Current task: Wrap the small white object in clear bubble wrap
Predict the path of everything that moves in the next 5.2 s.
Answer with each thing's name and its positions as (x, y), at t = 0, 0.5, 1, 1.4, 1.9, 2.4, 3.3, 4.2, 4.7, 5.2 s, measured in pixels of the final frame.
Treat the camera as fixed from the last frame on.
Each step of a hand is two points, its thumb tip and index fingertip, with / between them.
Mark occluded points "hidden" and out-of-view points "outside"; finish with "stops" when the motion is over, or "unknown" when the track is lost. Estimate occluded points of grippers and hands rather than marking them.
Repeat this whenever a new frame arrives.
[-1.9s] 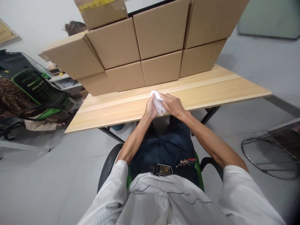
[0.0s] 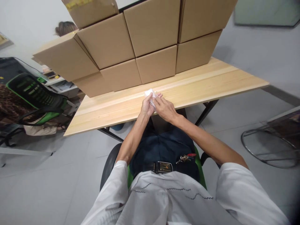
small white object in clear bubble wrap: (151, 97) (152, 100) (155, 101) (160, 105) (164, 103) (164, 106) (164, 104) (166, 102) (165, 99) (150, 92)
left hand: (152, 93)/(159, 91) (153, 91)/(154, 92) (165, 96)/(159, 92) (169, 101)/(166, 96) (172, 105)/(170, 103) (171, 110)/(169, 105) (171, 105)/(169, 104) (170, 103)/(168, 103) (170, 100)/(164, 102) (152, 93)/(152, 92)
right hand: (157, 105)/(152, 99) (161, 113)/(157, 111) (155, 93)/(157, 86) (157, 96)/(160, 94) (166, 94)/(167, 93) (165, 89)/(167, 92) (165, 88)/(165, 92) (167, 85)/(168, 91) (165, 81)/(164, 89) (171, 88)/(168, 92)

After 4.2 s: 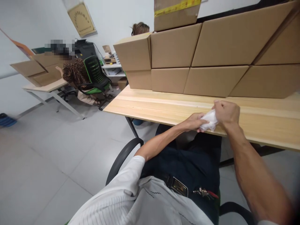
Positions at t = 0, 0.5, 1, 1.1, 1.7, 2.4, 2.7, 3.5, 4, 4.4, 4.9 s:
small white object in clear bubble wrap: (210, 120) (211, 116) (196, 103) (196, 104) (194, 105) (196, 108) stops
left hand: (212, 123)/(208, 122) (214, 119)/(206, 119) (192, 105)/(193, 103) (192, 105)/(192, 105) (187, 104)/(185, 104) (196, 105)/(197, 106) (197, 106)/(198, 105) (202, 111)/(197, 99) (205, 115)/(202, 99) (202, 101)/(201, 96) (163, 82)/(179, 86)
right hand: (215, 103)/(213, 109) (215, 98)/(209, 106) (217, 108)/(212, 111) (212, 107)/(208, 107) (190, 113)/(187, 107) (188, 115)/(186, 111) (187, 117)/(184, 111) (192, 117)/(189, 117) (193, 118)/(190, 119) (202, 115)/(196, 121) (219, 110)/(205, 116)

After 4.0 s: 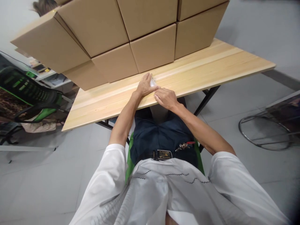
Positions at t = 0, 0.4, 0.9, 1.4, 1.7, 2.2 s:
left hand: (162, 88)/(156, 74) (154, 75)/(154, 72) (111, 72)/(130, 69) (113, 72)/(132, 72) (117, 69)/(132, 74) (113, 65)/(132, 71)
right hand: (155, 95)/(154, 97) (158, 89)/(158, 96) (166, 78)/(162, 88) (164, 80)/(161, 90) (162, 79)/(160, 90) (186, 61)/(166, 69)

